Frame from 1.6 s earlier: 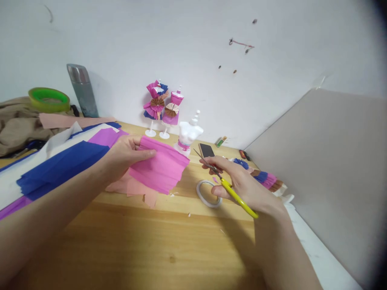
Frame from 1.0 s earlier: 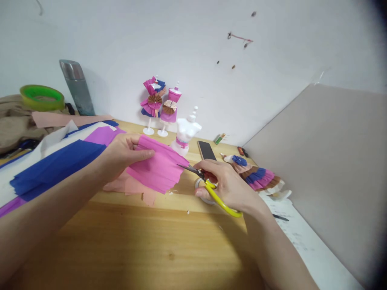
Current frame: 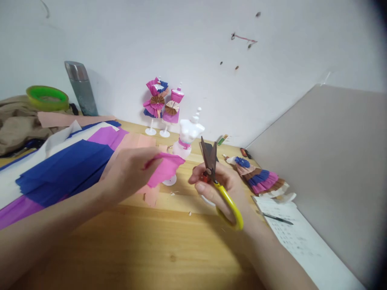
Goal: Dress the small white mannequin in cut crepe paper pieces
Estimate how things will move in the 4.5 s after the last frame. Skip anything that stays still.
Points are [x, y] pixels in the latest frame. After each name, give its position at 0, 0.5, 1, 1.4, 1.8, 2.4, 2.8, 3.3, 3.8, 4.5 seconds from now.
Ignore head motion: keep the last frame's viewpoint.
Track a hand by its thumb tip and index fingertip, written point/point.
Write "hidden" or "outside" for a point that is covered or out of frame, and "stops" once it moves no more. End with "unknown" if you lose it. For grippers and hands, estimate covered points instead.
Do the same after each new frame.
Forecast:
scissors with red and yellow handles: [213, 181] [207, 185] [206, 198] [212, 181] [219, 184] [211, 188] stops
pink crepe paper sheet: [164, 168] [183, 183] [176, 208] [172, 185] [164, 174] [155, 182] [159, 179] stops
left hand: [158, 162]/[160, 169] [183, 207]/[176, 201] [167, 199]/[175, 189] [172, 178]/[166, 178] [166, 163]/[164, 160] [165, 166]/[163, 164] stops
right hand: [191, 183]/[196, 178] [181, 189]/[191, 181] [184, 205]/[180, 195] [189, 182]/[190, 169] [201, 192]/[199, 173] [191, 198]/[194, 181] [192, 198]/[197, 184] stops

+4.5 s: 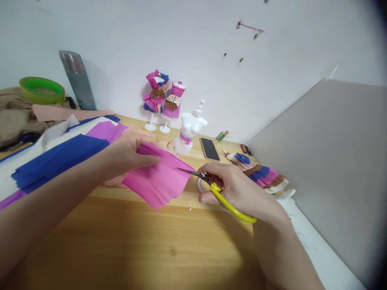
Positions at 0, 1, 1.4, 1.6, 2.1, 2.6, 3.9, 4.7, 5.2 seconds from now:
scissors with red and yellow handles: [212, 184] [212, 184] [212, 183] [212, 184] [210, 184] [210, 183] [202, 182] stops
right hand: [193, 193]/[199, 181] [192, 191]/[216, 190] [191, 191]/[214, 190] [192, 192]/[215, 191] [191, 190]/[217, 192] [192, 189]/[216, 192] [188, 194]/[197, 188] [188, 195]/[200, 190] unknown

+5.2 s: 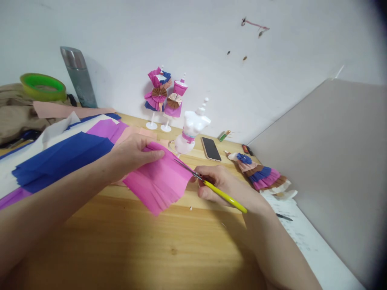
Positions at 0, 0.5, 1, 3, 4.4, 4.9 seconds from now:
left hand: [168, 156]/[166, 159] [166, 155]/[165, 159] [166, 154]/[165, 158] [170, 167]/[166, 166] [168, 170]/[166, 168] [171, 158]/[162, 164]

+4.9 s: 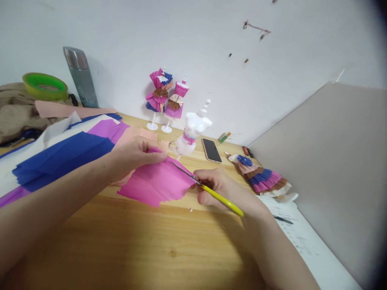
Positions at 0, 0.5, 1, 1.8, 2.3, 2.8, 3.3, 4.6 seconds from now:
pink crepe paper sheet: [157, 180] [159, 183] [158, 184] [160, 177] [165, 181] stops
left hand: [172, 159]/[163, 165] [172, 164]/[165, 167] [173, 166]/[165, 167] [172, 161]/[170, 161] [170, 163]/[168, 164] [168, 163]/[168, 167] stops
right hand: [189, 203]/[194, 195] [190, 202]/[190, 198] [187, 202]/[197, 198] [183, 197]/[202, 189] [179, 193]/[198, 188] [178, 194]/[194, 189] [177, 194]/[194, 190] [176, 194]/[186, 191]

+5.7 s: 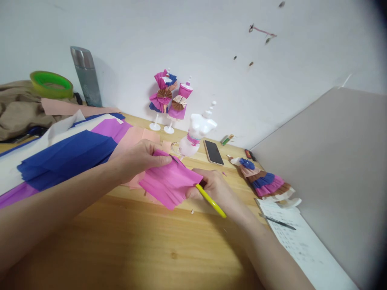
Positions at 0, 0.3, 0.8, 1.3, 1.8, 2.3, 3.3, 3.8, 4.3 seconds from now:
scissors with red and yellow handles: [200, 188] [198, 185] [197, 185] [185, 193] [178, 202] [176, 207] [170, 223] stops
pink crepe paper sheet: [169, 180] [167, 179] [120, 141] [142, 155] stops
narrow pink crepe paper strip: hidden [182, 164] [183, 166] [179, 186] [173, 172] [178, 162] [214, 130] [209, 115] [208, 115]
left hand: [173, 162]/[172, 167] [173, 162]/[172, 169] [123, 110]/[121, 113] [164, 173]/[167, 171] [164, 173]/[153, 174] [173, 166]/[170, 170] [204, 130]/[196, 140] [200, 111]/[196, 121] [204, 111]/[198, 116]
right hand: [178, 192]/[194, 193] [177, 190]/[192, 193] [178, 192]/[196, 193] [166, 202]/[182, 196] [170, 213]/[170, 193] unknown

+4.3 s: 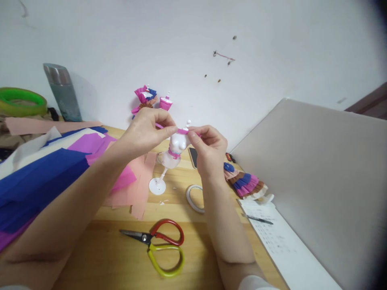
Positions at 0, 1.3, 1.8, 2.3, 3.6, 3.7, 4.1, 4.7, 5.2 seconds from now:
narrow pink crepe paper strip: [183, 131] [186, 136] [187, 142] [191, 137] [197, 138] [193, 139] [190, 138] [188, 136] [186, 135]
left hand: [178, 128]/[175, 133] [179, 133]/[178, 139] [181, 138]/[177, 146] [180, 134]/[177, 143] [192, 135]/[185, 138] [191, 139]/[186, 140] [187, 137]/[180, 141] [181, 137]/[178, 143] [181, 131]/[180, 136]
right hand: [188, 131]/[191, 136] [198, 130]/[195, 131] [199, 133]/[195, 134] [207, 137]/[202, 137] [197, 138]/[200, 140] [194, 139]/[198, 140] [194, 139]/[199, 143] [192, 139]/[197, 145] [193, 136]/[194, 141]

